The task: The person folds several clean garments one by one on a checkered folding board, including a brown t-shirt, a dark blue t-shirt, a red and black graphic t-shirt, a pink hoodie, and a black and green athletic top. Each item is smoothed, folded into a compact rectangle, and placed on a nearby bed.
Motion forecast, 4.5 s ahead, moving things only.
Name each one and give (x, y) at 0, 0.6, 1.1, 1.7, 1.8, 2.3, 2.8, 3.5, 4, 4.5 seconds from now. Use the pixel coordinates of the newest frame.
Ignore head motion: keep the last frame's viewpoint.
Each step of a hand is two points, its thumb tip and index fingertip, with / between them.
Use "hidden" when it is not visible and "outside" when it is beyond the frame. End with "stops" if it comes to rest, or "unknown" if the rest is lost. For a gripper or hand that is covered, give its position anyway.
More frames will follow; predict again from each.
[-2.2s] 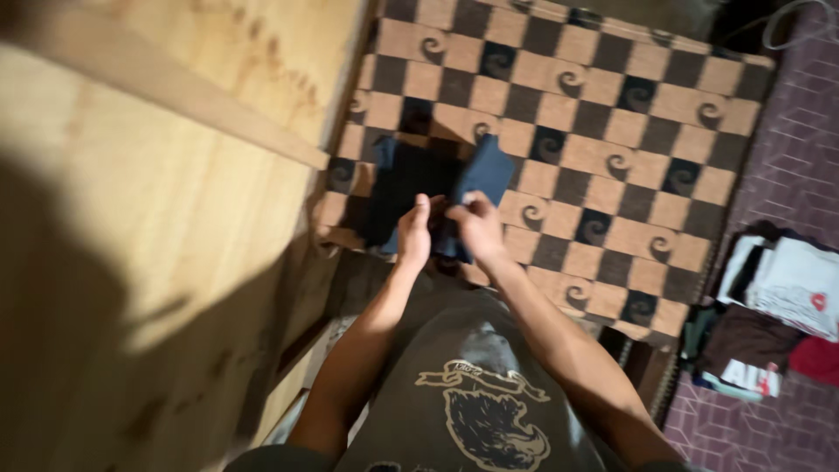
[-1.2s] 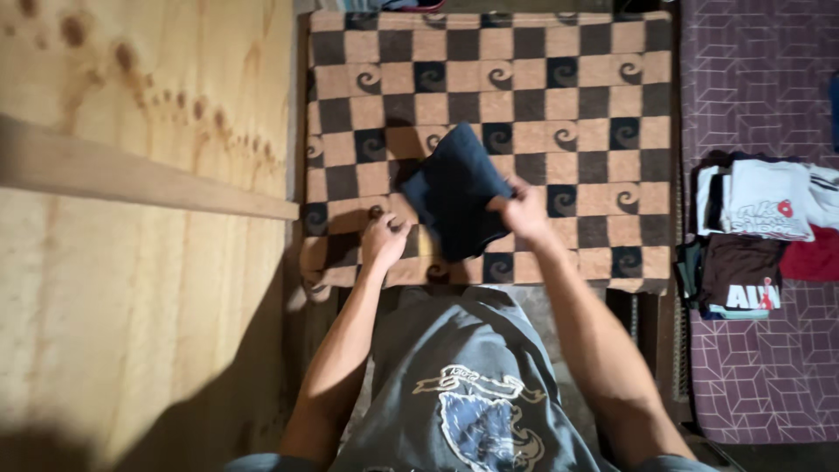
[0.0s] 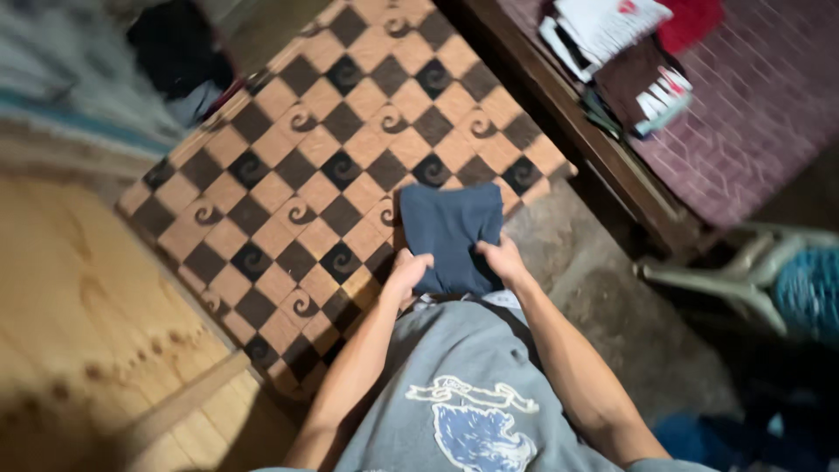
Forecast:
dark blue t-shirt: (452, 236) (500, 289) (552, 281) (593, 242) (598, 236) (629, 191) (613, 136) stops
red and black graphic jersey: hidden outside outside outside outside outside outside outside outside (782, 245)
left hand: (430, 265)/(428, 259) (484, 306)/(496, 284) (563, 296)/(575, 273) (612, 229)/(616, 207) (621, 220)/(623, 198) (672, 172)/(658, 156) (646, 141)/(635, 137) (651, 242)/(650, 233) (776, 320)/(779, 313) (835, 320)/outside
right hand: (479, 251)/(483, 238) (535, 330)/(548, 312) (625, 327)/(634, 300) (663, 249)/(667, 236) (668, 237)/(671, 224) (719, 160)/(707, 147) (754, 93)/(750, 82) (685, 258)/(678, 249) (789, 361)/(786, 349) outside

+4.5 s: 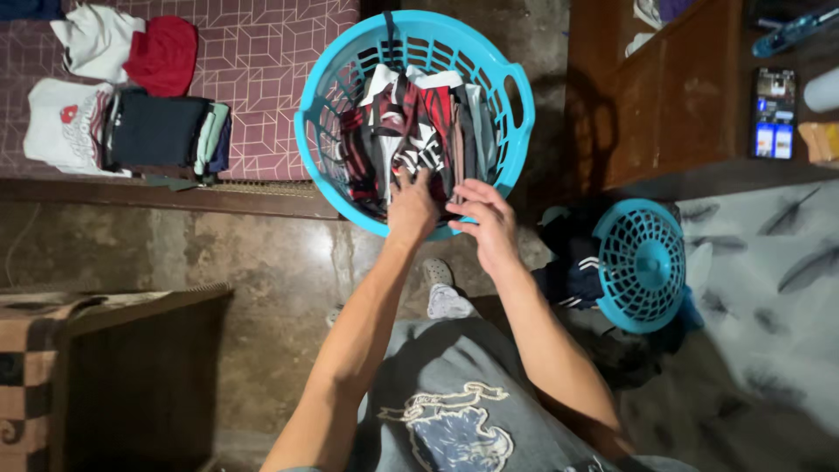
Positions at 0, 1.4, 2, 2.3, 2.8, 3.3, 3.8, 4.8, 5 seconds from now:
red and black graphic jersey: (413, 131) (323, 368) (259, 435) outside outside (188, 466) (204, 434) (190, 461) (199, 440)
left hand: (435, 196)/(427, 170) (288, 446)/(314, 428) outside outside outside outside outside outside outside
right hand: (470, 204)/(467, 181) (289, 439)/(285, 470) outside outside outside outside (188, 358)/(184, 355) outside (170, 416)/(168, 412)

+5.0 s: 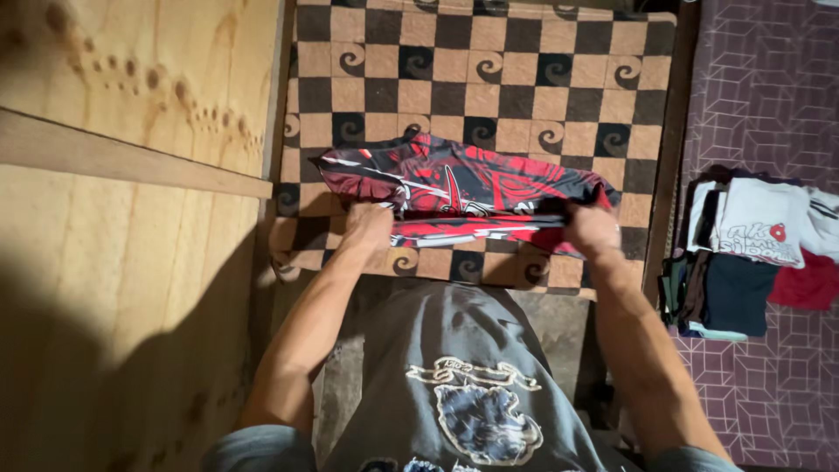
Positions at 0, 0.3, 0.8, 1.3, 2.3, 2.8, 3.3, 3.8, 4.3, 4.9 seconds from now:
red and black graphic jersey: (465, 194) (470, 191) (469, 193) (499, 8) (480, 170) (465, 159) (460, 161) (460, 161) (456, 160) (480, 169)
left hand: (383, 230)/(384, 225) (355, 202)/(354, 195) (322, 189)/(343, 190) (256, 16)/outside (334, 235)/(320, 211) (407, 234)/(403, 233) (409, 221)/(398, 220) (402, 228)/(391, 223) (374, 260)/(370, 260) (390, 177)/(384, 172)
right hand: (567, 220)/(564, 212) (618, 244)/(623, 238) (625, 184)/(612, 192) (789, 16)/outside (637, 270)/(631, 261) (610, 268)/(617, 254) (596, 269)/(603, 275) (591, 276)/(600, 276) (603, 274)/(607, 273) (637, 209)/(640, 201)

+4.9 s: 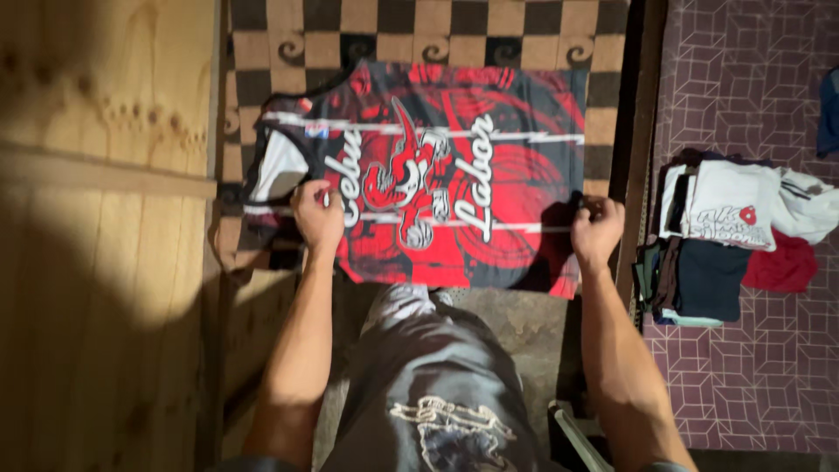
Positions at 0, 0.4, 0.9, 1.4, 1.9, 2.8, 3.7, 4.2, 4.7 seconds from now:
red and black graphic jersey: (426, 177) (439, 182) (437, 169) (424, 145) (408, 157) (416, 116) (429, 125) (418, 134) (421, 173)
left hand: (333, 189)/(326, 185) (372, 93)/(366, 74) (382, 71)/(386, 63) (413, 191)/(404, 165) (361, 264)/(363, 247) (342, 119)/(343, 117) (359, 63)/(348, 46) (307, 171)/(312, 180) (312, 201)/(308, 203)
right hand: (586, 211)/(590, 203) (575, 118)/(582, 95) (585, 75)/(588, 64) (516, 209)/(527, 183) (536, 291)/(539, 261) (591, 139)/(586, 134) (586, 102)/(594, 104) (564, 198)/(549, 196) (565, 220)/(561, 221)

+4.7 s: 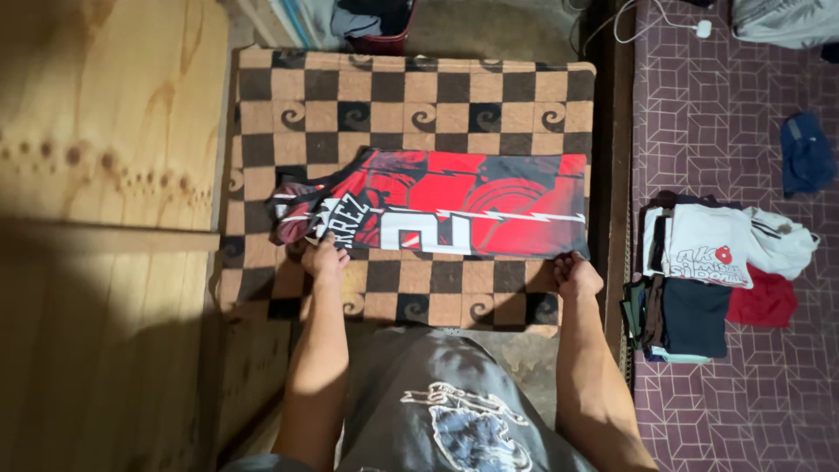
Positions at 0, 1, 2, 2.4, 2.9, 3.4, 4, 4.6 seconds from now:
red and black graphic jersey: (437, 206) (452, 241) (453, 241) (454, 242) (455, 242) (433, 239) (407, 249) (401, 249)
left hand: (332, 233)/(327, 235) (315, 264)/(305, 262) (312, 240)/(301, 239) (310, 261)/(288, 242) (302, 269)/(282, 244) (390, 301)/(383, 267) (391, 305)/(373, 271) (413, 309)/(423, 293)
right hand: (576, 249)/(572, 251) (474, 284)/(484, 268) (444, 294)/(448, 277) (449, 291)/(451, 274) (524, 289)/(522, 283) (588, 277)/(578, 284) (471, 267)/(471, 260) (483, 321)/(485, 291)

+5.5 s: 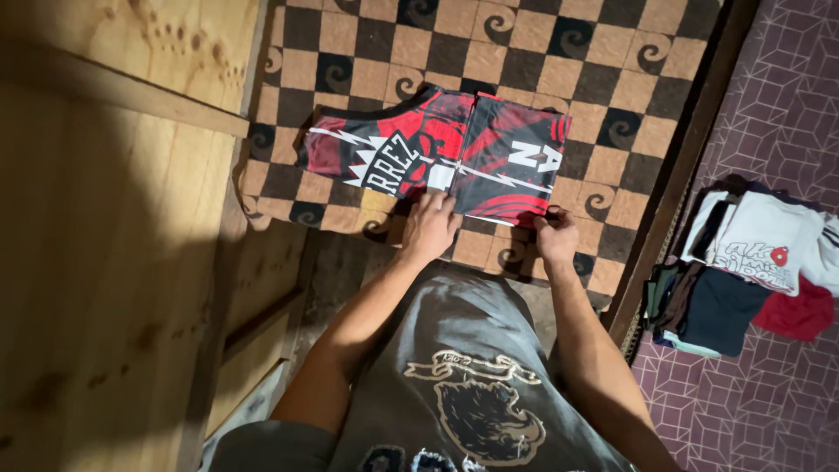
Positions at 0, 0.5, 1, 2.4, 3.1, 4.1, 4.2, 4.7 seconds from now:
red and black graphic jersey: (446, 157) (432, 151) (438, 149) (428, 151) (502, 156) (494, 150) (503, 163) (559, 267)
left hand: (459, 215)/(453, 200) (446, 191)/(436, 185) (445, 143)/(437, 139) (322, 148)/(268, 135) (459, 170)/(454, 156) (479, 207)/(487, 192) (499, 219)/(506, 204) (495, 192)/(502, 240)
right hand: (539, 217)/(547, 210) (530, 217)/(538, 206) (539, 218)/(546, 207) (526, 214)/(521, 222) (559, 241)/(566, 233) (506, 196)/(482, 206) (509, 200)/(494, 200) (567, 268)/(559, 259)

